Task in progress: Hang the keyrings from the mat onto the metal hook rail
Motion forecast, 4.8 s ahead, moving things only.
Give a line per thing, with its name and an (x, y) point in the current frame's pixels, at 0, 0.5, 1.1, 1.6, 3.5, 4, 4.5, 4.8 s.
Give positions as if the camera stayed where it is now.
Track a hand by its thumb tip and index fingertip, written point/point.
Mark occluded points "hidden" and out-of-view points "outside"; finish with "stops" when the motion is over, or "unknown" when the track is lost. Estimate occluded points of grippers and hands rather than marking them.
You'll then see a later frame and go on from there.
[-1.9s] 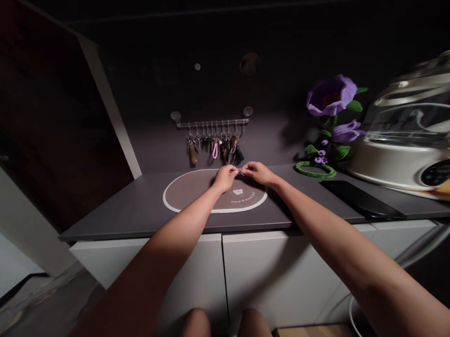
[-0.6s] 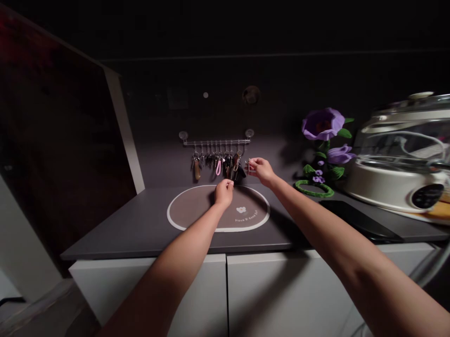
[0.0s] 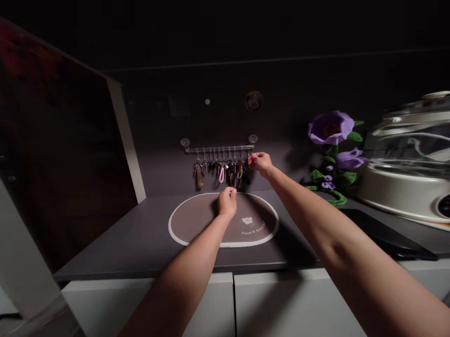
keyring with brown leather tag: (199, 176) (199, 176) (199, 176) (199, 176) hidden hidden (204, 208) (195, 212)
keyring with pink loop: (221, 174) (221, 174) (221, 174) (221, 174) (226, 156) (228, 159) (210, 210) (213, 216)
bunch of dark keys: (229, 174) (229, 174) hidden hidden hidden hidden (221, 209) (223, 212)
keyring with green tag: (233, 178) hidden hidden hidden hidden hidden (234, 209) (240, 209)
keyring with brown strap: (240, 170) (240, 170) (240, 170) (240, 170) hidden hidden (239, 203) (247, 203)
keyring with red tag: (250, 160) (250, 167) (250, 167) (250, 167) hidden (239, 149) (246, 179) (251, 198)
left hand: (234, 190)/(236, 192) (236, 189)/(233, 185) (219, 208)/(196, 168) (205, 223)/(185, 185) unknown

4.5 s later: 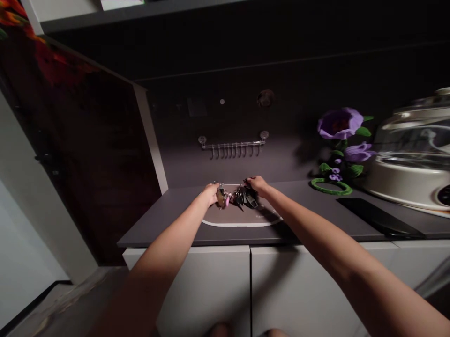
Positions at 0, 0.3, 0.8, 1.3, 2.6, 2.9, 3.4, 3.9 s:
keyring with brown leather tag: (221, 198) (214, 201) hidden hidden hidden (203, 202) (206, 196) (209, 191)
keyring with brown strap: (252, 194) (259, 194) hidden hidden (262, 194) stops
keyring with red tag: (259, 173) (263, 189) hidden hidden (260, 190) stops
left hand: (220, 182)/(219, 183) (212, 198)/(217, 192) (218, 177)/(209, 192) (208, 184)/(206, 205) (213, 192)/(215, 193) (214, 192)/(215, 192) (212, 182)/(211, 182) (210, 176)/(208, 176)
right hand: (245, 178)/(244, 182) (264, 192)/(258, 188) (237, 184)/(244, 205) (252, 182)/(255, 204) (221, 191)/(219, 192) (221, 192)/(219, 193) (218, 188)/(217, 188) (214, 179)/(213, 179)

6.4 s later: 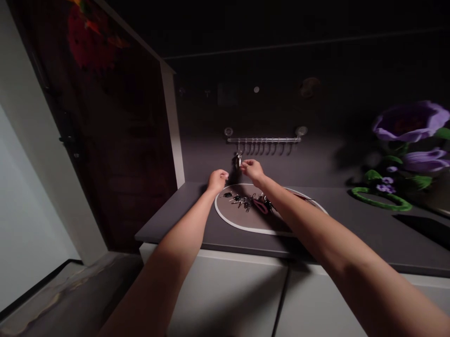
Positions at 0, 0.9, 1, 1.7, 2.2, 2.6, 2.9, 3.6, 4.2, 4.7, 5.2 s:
keyring with black-headed key: (228, 196) (228, 196) (228, 196) (236, 187) (238, 184) (238, 184) (240, 183) (248, 168) (247, 152) (247, 155) (246, 158)
left hand: (227, 175)/(229, 176) (232, 192)/(231, 193) (232, 192)/(232, 193) (237, 181)/(236, 182) (238, 178)/(237, 178) (239, 178)/(238, 178) (240, 179)/(239, 178) (236, 179)/(237, 180) (236, 181)/(237, 182) (237, 181)/(238, 182) (239, 185)/(240, 185)
right hand: (242, 165)/(242, 165) (240, 193)/(238, 193) (241, 193)/(238, 193) (240, 186)/(238, 187) (241, 180)/(240, 182) (241, 180)/(241, 182) (242, 180)/(242, 181) (250, 162)/(250, 164) (250, 148)/(247, 149) unknown

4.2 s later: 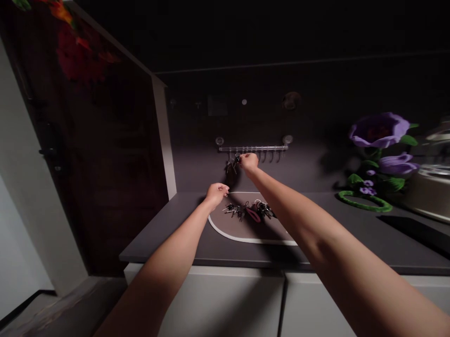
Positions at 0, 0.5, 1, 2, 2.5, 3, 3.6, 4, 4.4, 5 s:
keyring with black-headed key: (230, 207) (230, 207) (230, 207) (230, 207) (235, 197) (235, 194) (237, 195) (241, 190) (247, 180) (242, 161)
left hand: (228, 189)/(229, 190) (229, 189)/(230, 190) (231, 193)/(232, 193) (229, 199)/(229, 200) (233, 190)/(231, 190) (234, 186)/(233, 187) (236, 187)/(234, 186) (233, 189)/(233, 189) (235, 200)/(235, 203) (235, 203)/(234, 206)

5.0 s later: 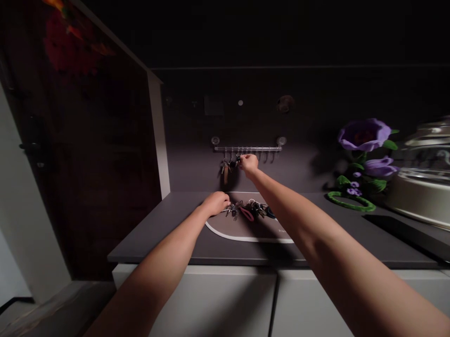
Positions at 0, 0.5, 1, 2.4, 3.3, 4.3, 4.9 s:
small silver keyring: (236, 208) (236, 208) (236, 208) (236, 208) (235, 202) (236, 195) (242, 192)
left hand: (230, 203)/(229, 205) (230, 203)/(229, 206) (229, 203)/(228, 206) (231, 205)/(232, 207) (231, 194)/(230, 196) (234, 189)/(231, 190) (232, 192)/(232, 195)
right hand: (241, 156)/(238, 158) (240, 159)/(238, 161) (241, 163)/(239, 164) (237, 199)/(236, 201) (235, 199)/(233, 201) (236, 191)/(235, 192) (241, 187)/(242, 188)

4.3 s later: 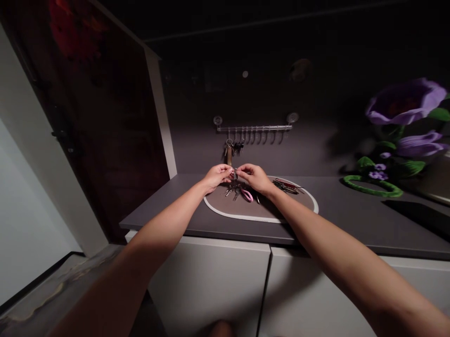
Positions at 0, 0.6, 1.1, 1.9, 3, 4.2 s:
small silver keyring: (234, 174) (240, 171) (248, 151) hidden (245, 148) (245, 148)
left hand: (235, 170)/(233, 171) (234, 174)/(234, 176) (232, 181)/(234, 185) stops
right hand: (237, 172)/(237, 173) (242, 168)/(244, 169) (249, 147)/(252, 150) unknown

